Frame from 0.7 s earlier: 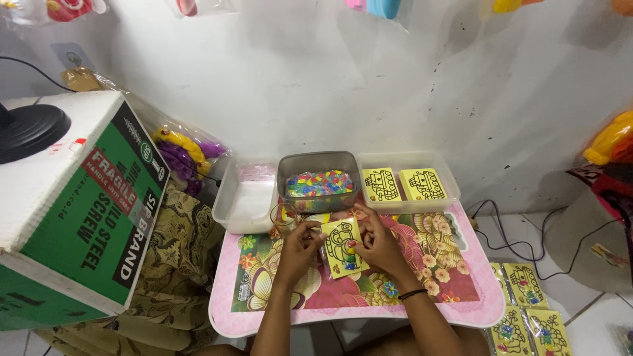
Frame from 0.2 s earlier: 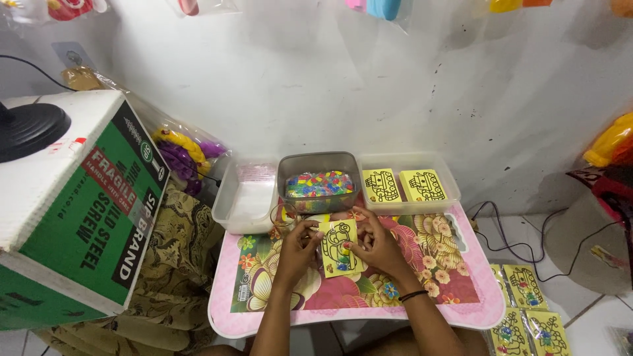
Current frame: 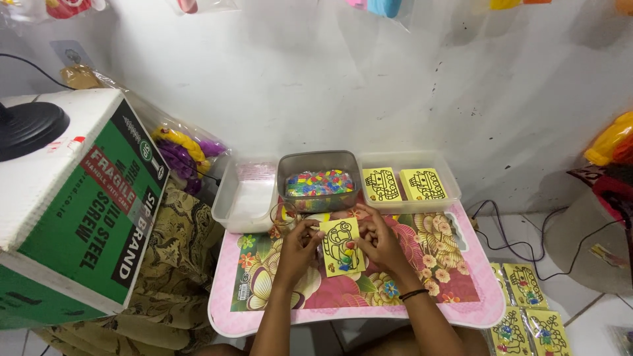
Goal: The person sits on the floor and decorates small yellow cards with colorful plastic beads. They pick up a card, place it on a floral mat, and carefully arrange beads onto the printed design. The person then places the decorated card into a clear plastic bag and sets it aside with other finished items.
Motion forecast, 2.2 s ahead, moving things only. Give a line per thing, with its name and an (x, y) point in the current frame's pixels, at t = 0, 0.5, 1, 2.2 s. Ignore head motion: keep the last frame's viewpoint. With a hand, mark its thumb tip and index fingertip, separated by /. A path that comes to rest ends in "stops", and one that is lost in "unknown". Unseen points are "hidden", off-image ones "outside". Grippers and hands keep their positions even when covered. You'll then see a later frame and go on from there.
left hand: (323, 233)/(322, 226) (328, 237)/(327, 234) (319, 230)/(318, 237) (337, 245)/(335, 225)
right hand: (353, 240)/(358, 207) (359, 232)/(366, 205) (359, 231)/(362, 213) (345, 242)/(342, 226)

